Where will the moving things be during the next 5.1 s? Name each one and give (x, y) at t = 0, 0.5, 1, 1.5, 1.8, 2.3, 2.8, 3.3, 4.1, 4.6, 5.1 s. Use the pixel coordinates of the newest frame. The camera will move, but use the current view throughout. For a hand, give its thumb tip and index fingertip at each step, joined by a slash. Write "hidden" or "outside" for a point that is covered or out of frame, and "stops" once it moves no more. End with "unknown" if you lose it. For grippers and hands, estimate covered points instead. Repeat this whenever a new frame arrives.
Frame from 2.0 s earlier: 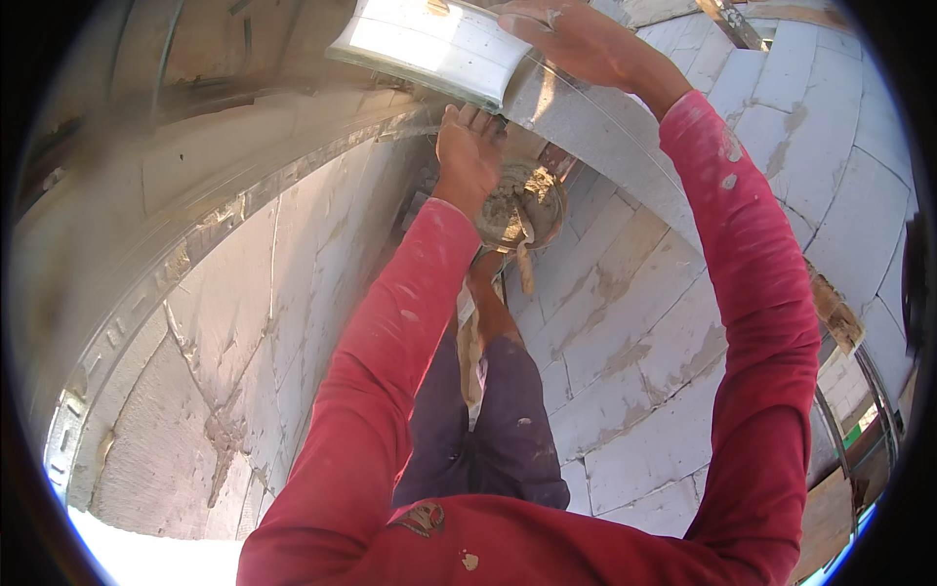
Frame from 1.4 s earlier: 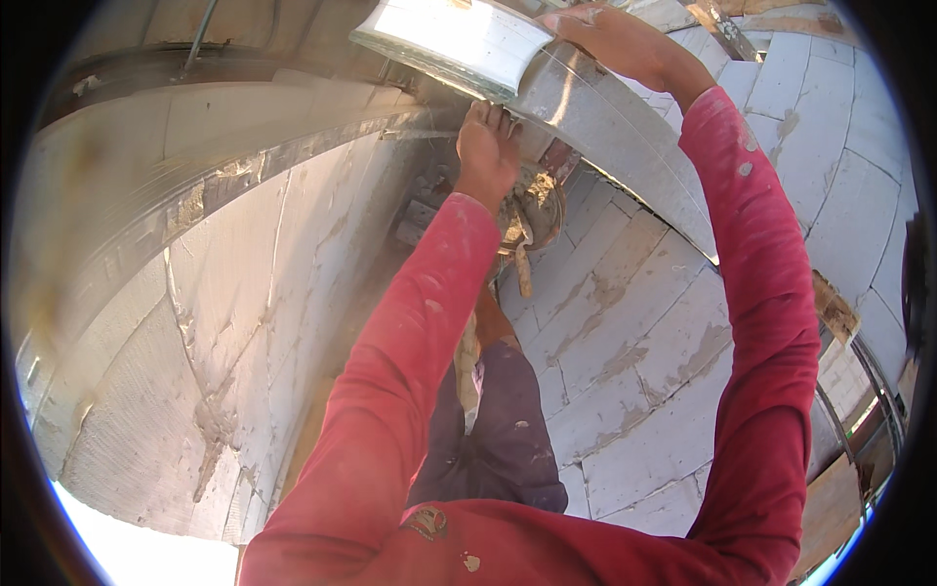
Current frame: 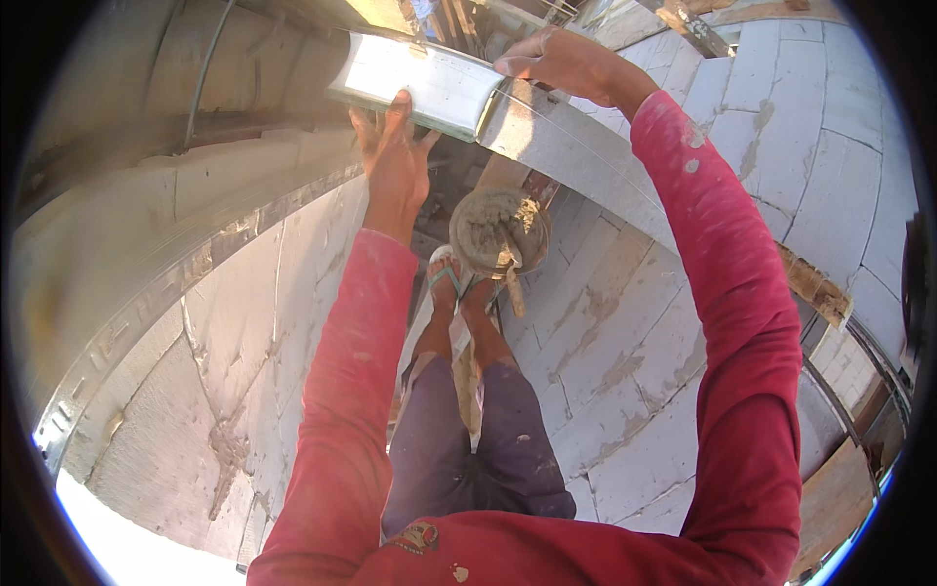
masonry trowel: (511, 268) (511, 268) (511, 268) (511, 268) (511, 268) (524, 249) (541, 289) (538, 300) (323, 388) (329, 404) (333, 394)
left hand: (410, 97)/(359, 101) (394, 99)/(354, 111) (379, 169)/(391, 167) (367, 351)/(367, 335) (380, 393)/(375, 375) (388, 395)/(379, 375) (381, 443)/(371, 415) (376, 482)/(371, 457) (416, 485)/(421, 464) (414, 483)/(418, 466) (409, 474)/(411, 457)
right hand: (497, 69)/(502, 67) (493, 67)/(503, 64) (558, 40)/(549, 33) (619, 230)/(619, 196) (526, 290)/(531, 276) (517, 264)/(536, 256) (526, 300)/(541, 293) (538, 319)/(552, 292) (329, 395)/(320, 373) (330, 416)/(322, 392) (336, 413)/(332, 386)

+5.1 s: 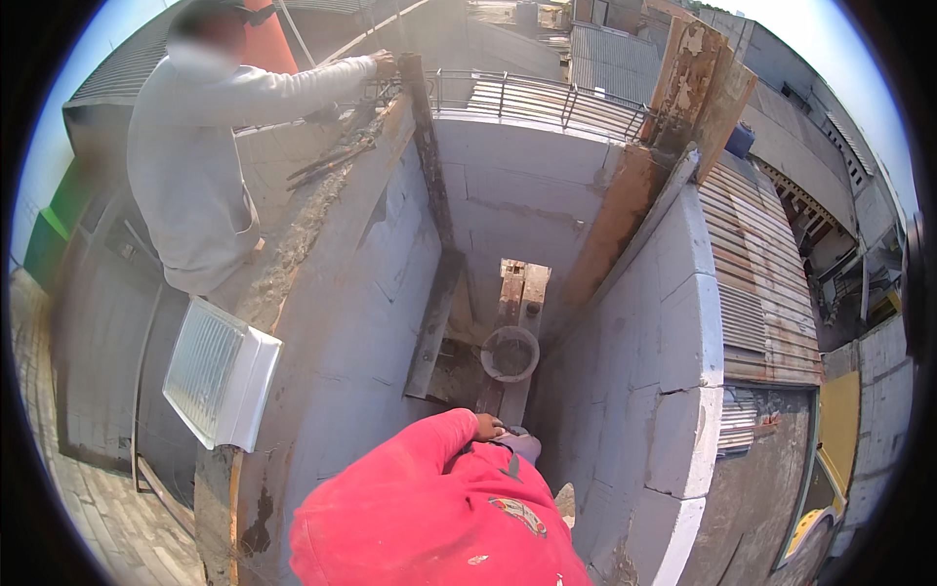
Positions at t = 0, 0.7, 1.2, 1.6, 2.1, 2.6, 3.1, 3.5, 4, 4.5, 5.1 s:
masonry trowel: (565, 507) (443, 549) (454, 550) (452, 554) outside outside outside outside outside stops
left hand: (502, 434)/(501, 424) (563, 412)/(563, 409) (541, 462)/(549, 453) (540, 475)/(545, 464) (536, 500)/(539, 490) (529, 512)/(530, 502) (522, 546)/(523, 535) (521, 538)/(521, 529) (520, 535)/(519, 526) (519, 532)/(517, 523) (514, 533)/(512, 523)
right hand: (562, 509)/(565, 514) (443, 530)/(435, 527) (440, 537)/(437, 535) (446, 538)/(438, 533) outside outside outside outside outside outside outside

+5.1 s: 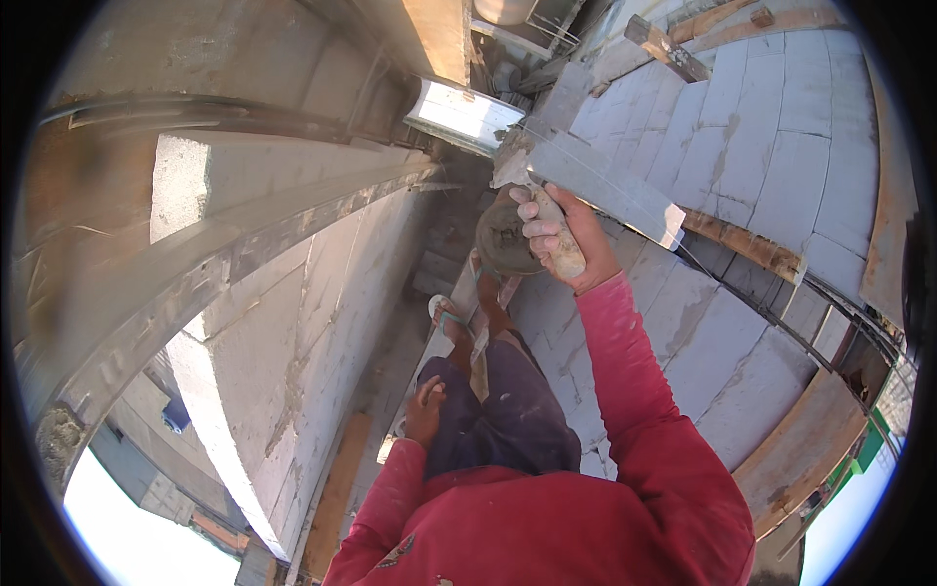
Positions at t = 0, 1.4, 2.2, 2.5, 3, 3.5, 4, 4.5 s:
ribbed glass block: (463, 117) (458, 119) (460, 120) (465, 128) (455, 133) (460, 137) (461, 129) (460, 120)
masonry trowel: (518, 179) (543, 119) (536, 126) (536, 133) (527, 137) (540, 139) (553, 140) (566, 142)
left hand: (437, 387)/(439, 380) (461, 128)/(423, 133) (463, 125)/(421, 128) (466, 123)/(424, 124) (456, 122)/(420, 123) (457, 118)/(425, 118) (461, 116)/(432, 115) (458, 123)/(417, 124)
right hand: (553, 189)/(524, 195) (576, 146)/(576, 140) (570, 140)/(558, 131) (564, 154)/(570, 156) (568, 153)/(577, 159) (588, 149)/(589, 152) (603, 149)/(600, 144) (612, 157)/(607, 155)

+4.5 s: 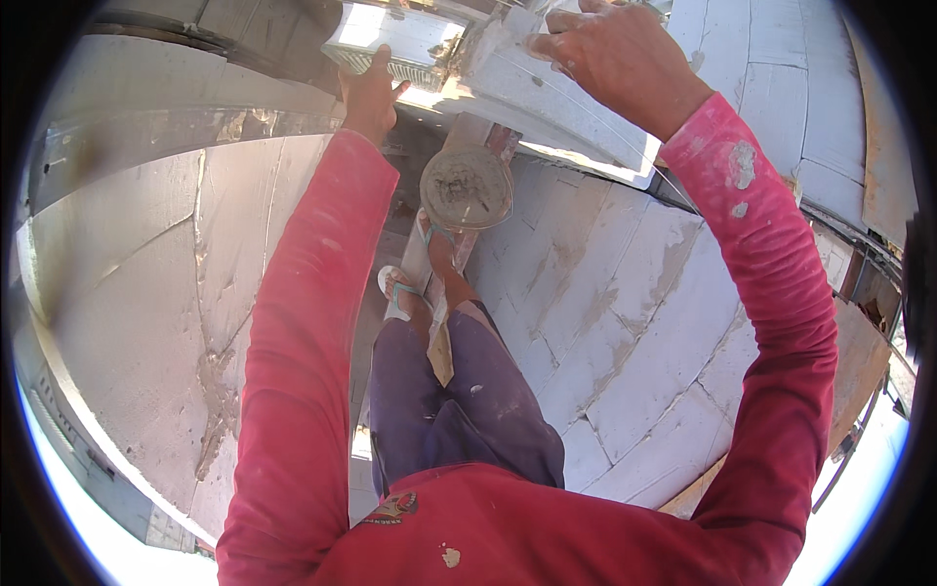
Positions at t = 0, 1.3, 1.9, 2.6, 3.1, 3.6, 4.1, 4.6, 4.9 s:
masonry trowel: (524, 32) (348, 422) (332, 384) (352, 478) (336, 513) (326, 579) outside outside hidden
white mortar bucket: hidden (390, 409) (390, 409) (386, 450) (371, 519) outside outside hidden hidden
left hand: (393, 50)/(348, 63) (405, 434)/(421, 421) (399, 386)/(416, 366) (406, 454)/(415, 448) (384, 535)/(383, 531) outside outside unknown
right hand: (584, 45)/(577, 46) (362, 435)/(351, 414) (342, 401)/(337, 392) (350, 477)/(346, 474) (328, 510)/(322, 502) (318, 581)/(313, 571) outside outside unknown

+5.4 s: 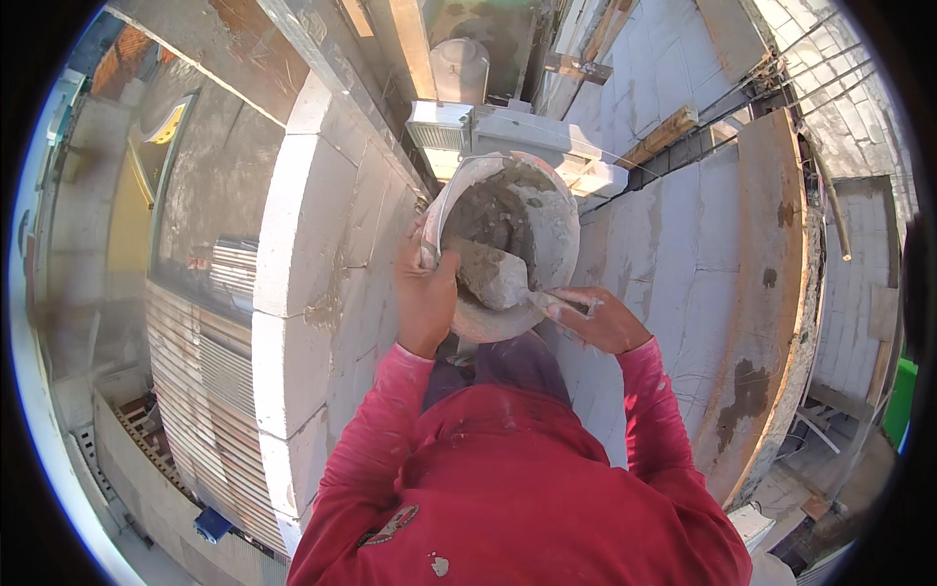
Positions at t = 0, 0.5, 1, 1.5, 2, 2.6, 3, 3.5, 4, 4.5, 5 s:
masonry trowel: (509, 286) (520, 302) (525, 293) (515, 261) (478, 169) (485, 134) (478, 135) (499, 98) (486, 86) (518, 109) (502, 96)
white mortar bucket: (501, 246) (486, 289) (489, 290) (486, 290) (479, 273) stops
left hand: (451, 258)/(440, 220) (460, 296)/(455, 288) (465, 300)/(464, 293) (463, 290)/(453, 285) (437, 177)/(436, 180) (445, 123)/(426, 145) stops
right hand: (552, 311)/(546, 300) (538, 328)/(542, 321) (532, 321)/(537, 312) (518, 285)/(525, 279) (498, 183)/(486, 184) (511, 141)/(491, 149) (505, 134)/(491, 149) (532, 107)/(519, 99) (517, 79)/(504, 80) (553, 117)/(537, 106) (540, 96)/(521, 90)

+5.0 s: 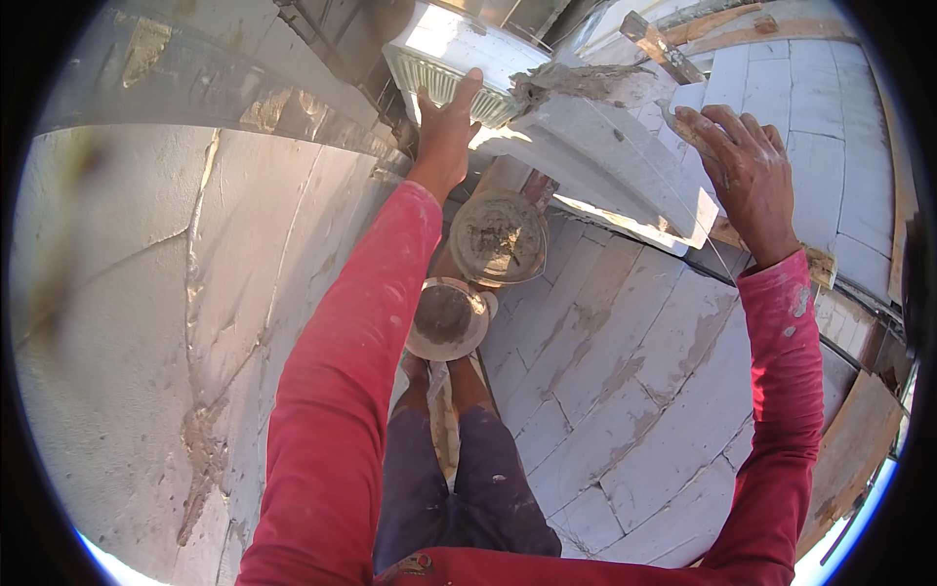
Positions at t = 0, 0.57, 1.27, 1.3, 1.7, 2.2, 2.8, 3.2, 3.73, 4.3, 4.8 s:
masonry trowel: (632, 88) (596, 67) (569, 70) (575, 71) (539, 95) hidden hidden hidden hidden (612, 188) (512, 311)
left hand: (479, 77)/(424, 92) (468, 109)/(430, 115) (426, 399)/(413, 382) (427, 407)/(413, 389) (428, 418)/(418, 403) (426, 417)/(417, 403) (424, 416)/(415, 404) (430, 415)/(421, 402) (426, 415)/(418, 402) (419, 418)/(411, 406) (419, 422)/(411, 410)
right hand: (707, 142)/(687, 111) (695, 70)/(673, 67) (667, 70)/(641, 68) (661, 69)/(635, 68) (636, 69)/(625, 68) (649, 70)/(627, 64) (657, 70)/(639, 64) (666, 71)/(646, 70) (646, 76)/(628, 69) (682, 269)/(666, 233) (524, 351)/(531, 334)

